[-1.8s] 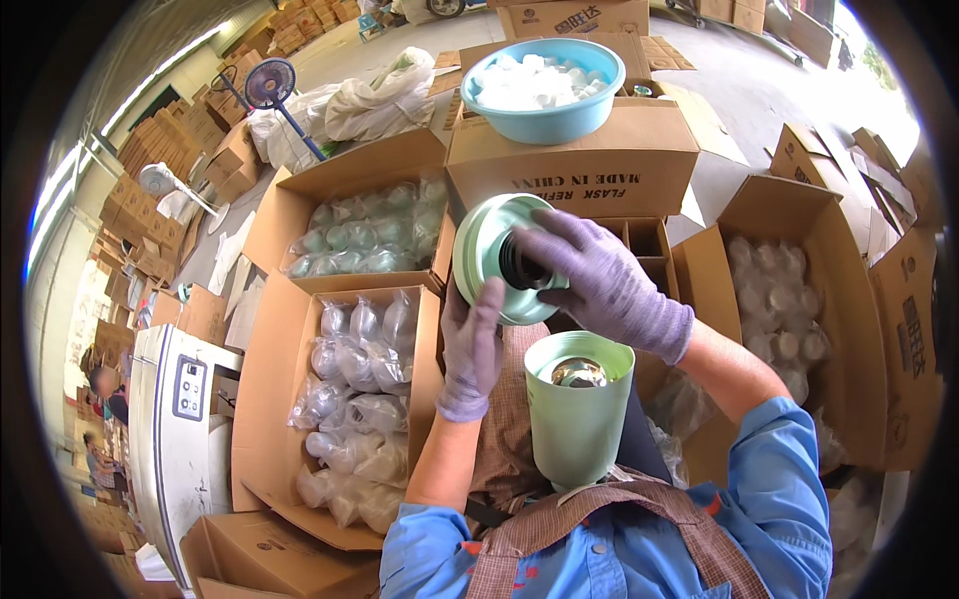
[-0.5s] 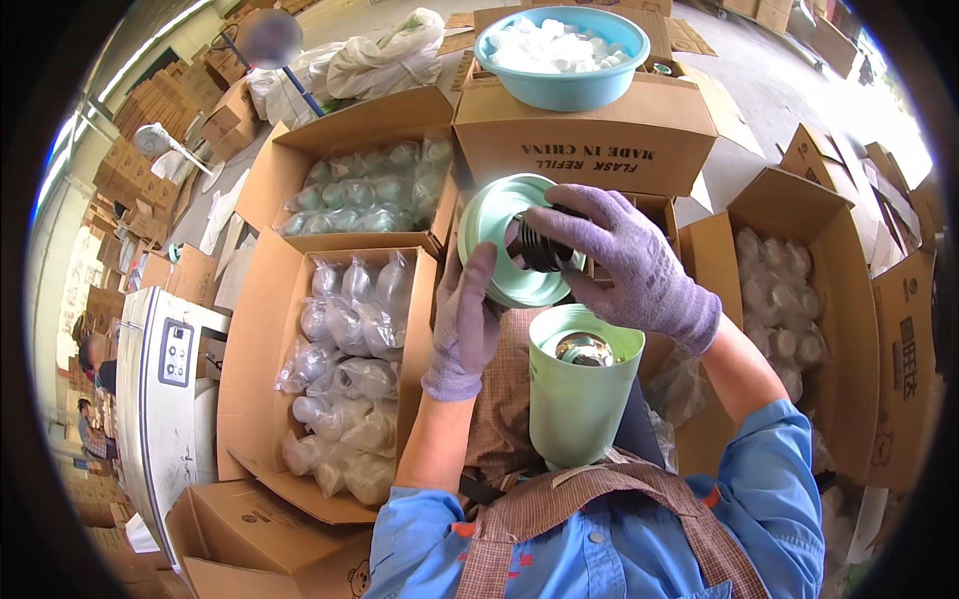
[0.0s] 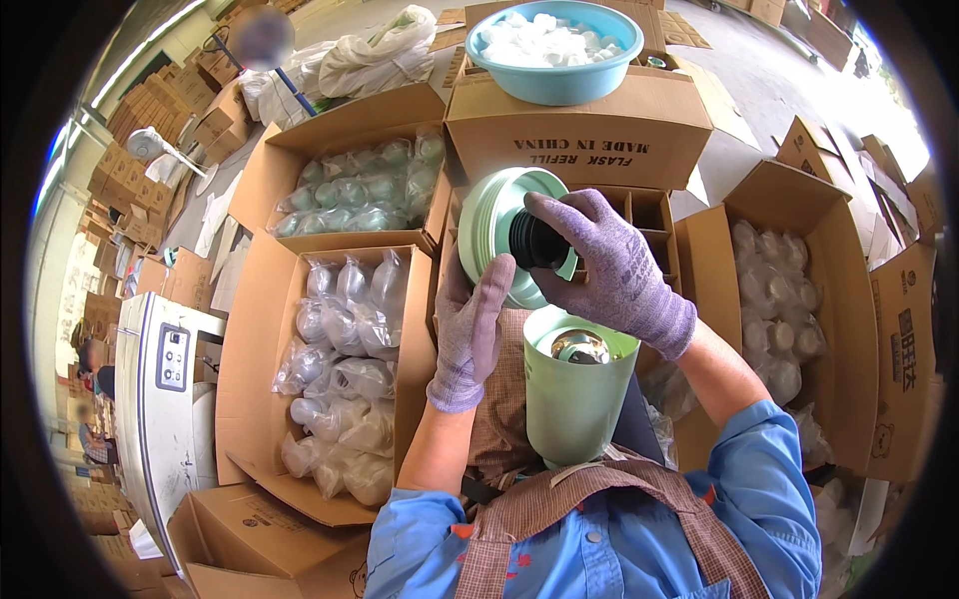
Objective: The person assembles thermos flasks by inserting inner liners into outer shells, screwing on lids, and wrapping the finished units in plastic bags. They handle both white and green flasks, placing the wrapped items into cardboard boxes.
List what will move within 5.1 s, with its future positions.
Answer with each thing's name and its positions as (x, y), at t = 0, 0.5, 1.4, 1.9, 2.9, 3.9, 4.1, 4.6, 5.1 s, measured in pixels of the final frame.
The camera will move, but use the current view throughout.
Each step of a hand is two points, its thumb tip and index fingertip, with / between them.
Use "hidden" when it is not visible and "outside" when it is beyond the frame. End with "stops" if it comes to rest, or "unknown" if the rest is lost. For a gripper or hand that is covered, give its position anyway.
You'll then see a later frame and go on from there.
green flask body: (577, 389) (577, 389) (577, 389) (577, 389) (574, 382) (563, 392) (563, 392) (569, 404) (553, 381)
green flask base cap: (515, 237) (556, 208) (570, 192) (546, 253) (580, 312) (580, 319) (580, 319) (600, 316) (584, 314)
left hand: (497, 268)/(481, 227) (549, 275)/(525, 199) (555, 248)/(519, 172) (529, 317)/(523, 237) (526, 298)/(542, 263) (531, 282)/(509, 249) (535, 278)/(523, 247) (596, 306)/(563, 250) (565, 284)/(557, 262)
right hand: (548, 273)/(537, 202) (568, 223)/(553, 201) (609, 201)/(609, 160) (641, 214)/(620, 191) (645, 313)/(617, 269) (654, 348)/(614, 298) (661, 305)/(632, 266) (641, 261)/(601, 263) (617, 323)/(588, 308)

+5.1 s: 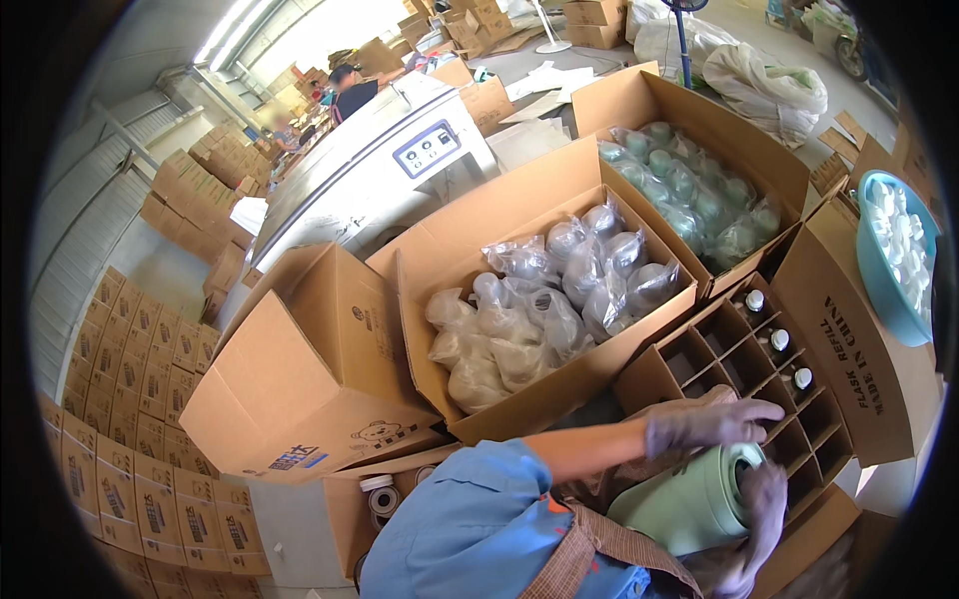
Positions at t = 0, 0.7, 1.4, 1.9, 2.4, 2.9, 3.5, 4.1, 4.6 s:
green flask body: (677, 503) (681, 511) (675, 587) (684, 586) (663, 575) (653, 549) (650, 515) (652, 505) (658, 503)
green flask base cap: (742, 487) (738, 502) (725, 592) outside hidden hidden hidden hidden hidden
left hand: (757, 450)/(767, 426) (762, 453)/(776, 424) (683, 580)/(711, 540) outside/(702, 566) (626, 567)/(650, 520) (667, 524)/(693, 508) (667, 504)/(716, 506) (730, 449)/(744, 429) (747, 466)/(755, 448)
right hand: (746, 518)/(747, 486) (767, 507)/(750, 481) outside/(729, 593) outside (704, 596)/(713, 585) outside/(658, 591) (741, 469)/(746, 441) (731, 505)/(754, 484) (724, 583)/(730, 572)

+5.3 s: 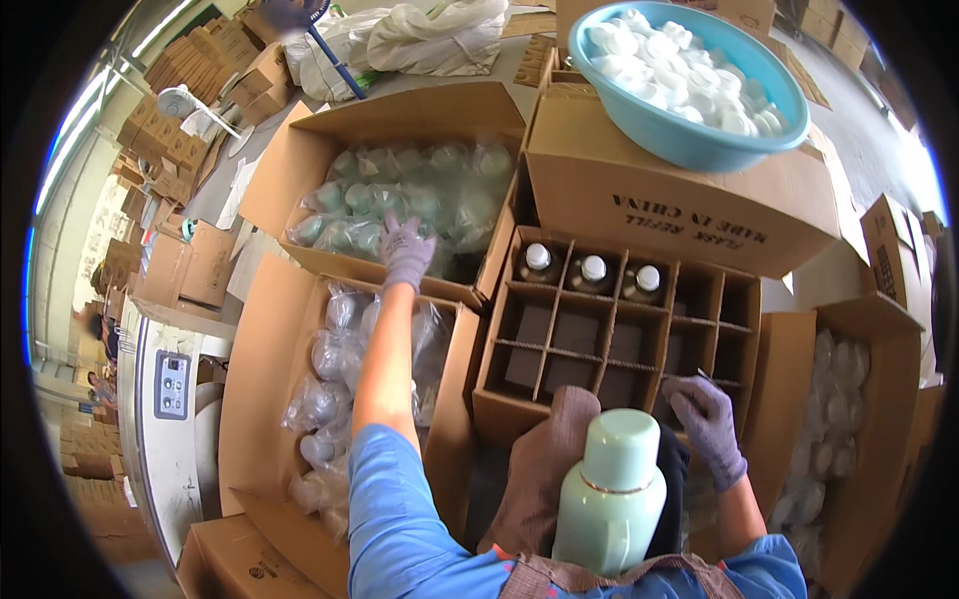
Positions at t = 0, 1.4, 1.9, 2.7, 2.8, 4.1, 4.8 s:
green flask body: (610, 502) (610, 502) (610, 502) (604, 513) (591, 517) (804, 489) (820, 498)
clear plastic bag: (393, 228) (564, 293) (628, 365) (619, 522) (610, 524) (800, 504) (819, 509)
left hand: (437, 241)/(421, 223) (550, 301)/(551, 295) (562, 372)/(560, 362) outside outside (543, 513)/(547, 489) (510, 460)/(513, 437)
right hand: (677, 400)/(672, 390) (644, 319)/(643, 290) (675, 361)/(661, 359) outside/(634, 594) outside/(640, 592) (794, 523)/(798, 523) (807, 429)/(808, 429)

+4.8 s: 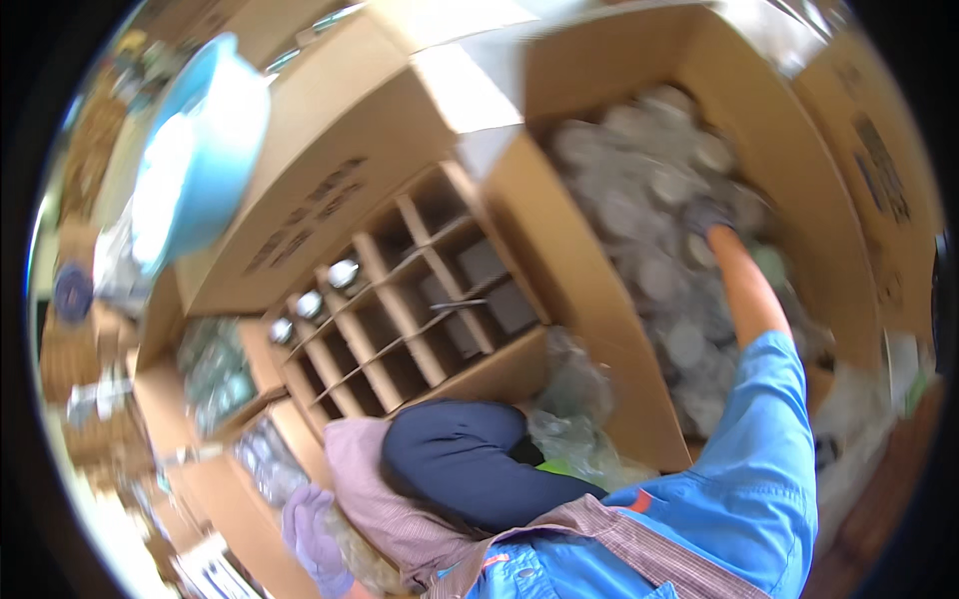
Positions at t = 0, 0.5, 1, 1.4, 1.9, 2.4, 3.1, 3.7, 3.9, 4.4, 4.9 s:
white flask body: hidden (734, 247) (550, 362) (427, 473) (421, 466) (421, 466) (488, 476) (516, 470) (534, 436) (506, 455) (485, 451)
silver glass liner: (345, 277) (345, 277) (345, 277) (352, 267) (342, 261) (281, 450) hidden hidden hidden hidden hidden
beige cup lid: hidden hidden hidden hidden hidden hidden hidden (447, 584) (424, 570) (440, 596) (440, 596)
left hand: (294, 508)/(302, 487) (306, 505)/(305, 485) (357, 559)/(286, 486) (390, 533)/(362, 522) (289, 458)/(294, 420) (273, 466)/(264, 381) (458, 554)/(383, 523) (471, 578)/(432, 542) (415, 548)/(427, 528) (433, 575)/(368, 541) (394, 577)/(333, 552)
right hand: (686, 216)/(691, 213) (733, 212)/(745, 197) (551, 426)/(534, 391) (354, 275)/(338, 241) (342, 254)/(317, 237) (270, 475)/(210, 434) (504, 503)/(469, 435) (558, 483)/(536, 444) (562, 466)/(545, 427) (581, 438)/(557, 419) (564, 431)/(547, 396)

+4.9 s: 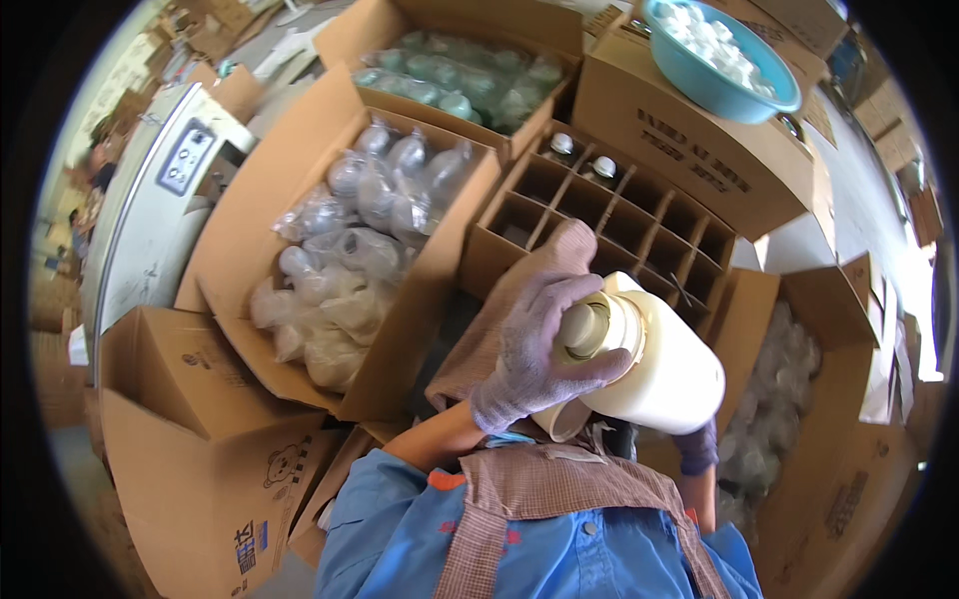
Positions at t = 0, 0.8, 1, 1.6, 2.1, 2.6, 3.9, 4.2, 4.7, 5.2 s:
white flask body: (653, 364) (652, 386) (651, 384) (655, 349) (590, 363) (588, 357) (585, 367) (578, 376) stops
beige flask base cap: hidden hidden hidden hidden hidden hidden (388, 439) (496, 248) (605, 193) (640, 284)
left hand: (623, 361)/(601, 285) (568, 321)/(583, 329) (571, 321)/(584, 325) (566, 304)/(573, 298) (511, 333)/(511, 316) (589, 301)/(601, 273) (388, 452)/(365, 421) (433, 272)/(432, 217) (569, 170)/(582, 164) (600, 321)/(634, 254)
right hand: (667, 409)/(683, 380) (714, 383)/(723, 356) (715, 382)/(722, 357) (729, 434)/(739, 395) (631, 364)/(641, 329) (607, 365)/(623, 338) (621, 330)/(630, 302) (566, 326)/(588, 219) (625, 234)/(649, 174) (717, 297)/(686, 240)

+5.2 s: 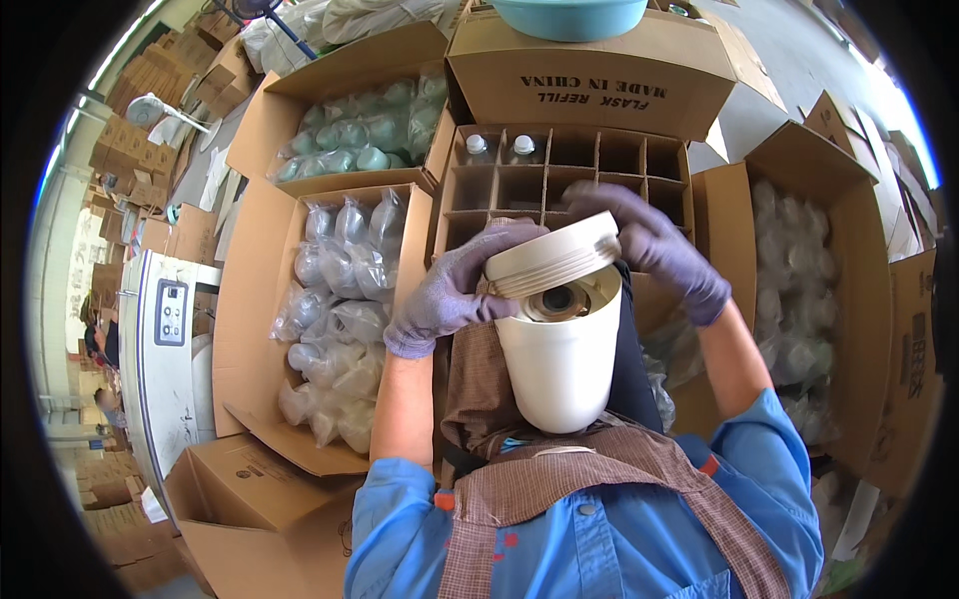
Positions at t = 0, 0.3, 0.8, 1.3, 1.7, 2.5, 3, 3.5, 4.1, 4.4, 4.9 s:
white flask body: (560, 356) (560, 356) (560, 356) (560, 356) (560, 356) (560, 356) (560, 356) (560, 356) (558, 363) (569, 391) (582, 417)
beige flask base cap: (551, 256) (550, 273) (544, 281) (553, 275) (551, 273) (550, 270) (527, 281) (529, 272) (555, 285) (607, 350) (645, 435)
left hand: (516, 313)/(530, 232) (528, 321)/(538, 267) (493, 306)/(527, 265) (507, 271)/(529, 257) (474, 250)/(498, 220) (467, 240)/(480, 215) (455, 231)/(471, 209) (486, 205)/(509, 186) (508, 217)/(560, 222) (533, 287)/(579, 287) (577, 374)/(579, 355)
right hand: (630, 232)/(586, 188) (617, 302)/(576, 249) (590, 322)/(568, 269) (595, 276)/(573, 265) (600, 310)/(574, 247) (632, 283)/(597, 225) (639, 290)/(589, 234) (579, 396)/(521, 306) (580, 303)/(562, 282) (641, 368)/(601, 363) (671, 448)/(648, 429)

